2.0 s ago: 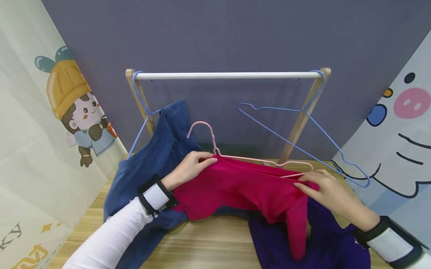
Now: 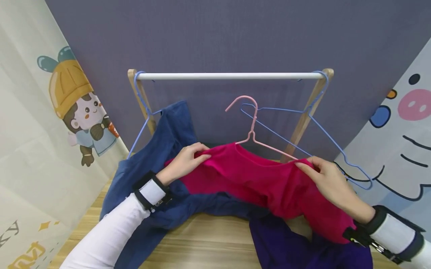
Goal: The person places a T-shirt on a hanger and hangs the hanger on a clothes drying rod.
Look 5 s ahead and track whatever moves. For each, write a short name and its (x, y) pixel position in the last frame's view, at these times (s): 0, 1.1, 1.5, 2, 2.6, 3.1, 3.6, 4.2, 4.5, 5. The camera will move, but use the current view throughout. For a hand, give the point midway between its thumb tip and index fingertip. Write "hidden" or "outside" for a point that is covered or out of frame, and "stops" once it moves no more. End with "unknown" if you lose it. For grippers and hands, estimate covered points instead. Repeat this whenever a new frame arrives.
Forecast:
magenta T-shirt: (263, 179) (259, 204) (236, 183) (216, 201) (197, 191) (195, 199) (198, 203) (197, 174) stops
pink hanger: (253, 137) (223, 154) (212, 126) (195, 95) (187, 97) (185, 108) stops
left hand: (213, 155) (200, 136) (191, 143) (184, 155) (178, 157) (173, 149) (178, 128) (260, 140) (295, 163) (304, 202)
right hand: (304, 169) (265, 227) (238, 202) (207, 164) (189, 156) (184, 167) (189, 174) (254, 193) (298, 234) unknown

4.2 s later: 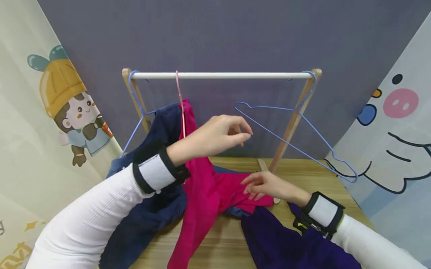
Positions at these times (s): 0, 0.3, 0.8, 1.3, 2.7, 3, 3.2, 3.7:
dark purple T-shirt: (293, 243) (293, 243) (293, 243) hidden (268, 200) (266, 204) (261, 212) (255, 214)
left hand: (252, 137) (285, 159) (294, 196) (272, 208) (245, 175) (242, 169) (243, 169) (242, 172)
right hand: (247, 189) (290, 228) unknown

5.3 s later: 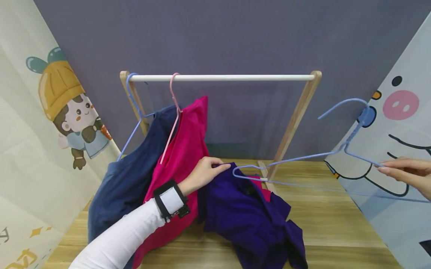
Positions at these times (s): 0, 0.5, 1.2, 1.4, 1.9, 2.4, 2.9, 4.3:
dark purple T-shirt: (249, 217) (248, 218) (253, 221) (253, 219) (253, 217) (248, 215) (246, 212) (268, 210)
blue hanger: (343, 151) (334, 158) (296, 158) (279, 162) (258, 159) (256, 155) (244, 150) (259, 167)
left hand: (230, 169) (233, 176) (240, 186) (244, 184) (250, 172) (251, 164) (241, 160) (252, 174)
right hand: (386, 165) (380, 171) (335, 169) (317, 170) (289, 169) (260, 195) (275, 213) (300, 180)

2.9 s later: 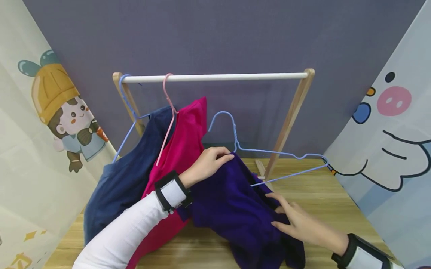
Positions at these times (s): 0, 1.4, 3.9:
dark purple T-shirt: (242, 211) (264, 209) (286, 174)
blue hanger: (239, 149) (254, 166) (299, 103)
left hand: (236, 159) (248, 173) (231, 149)
right hand: (271, 211) (295, 178) (343, 175)

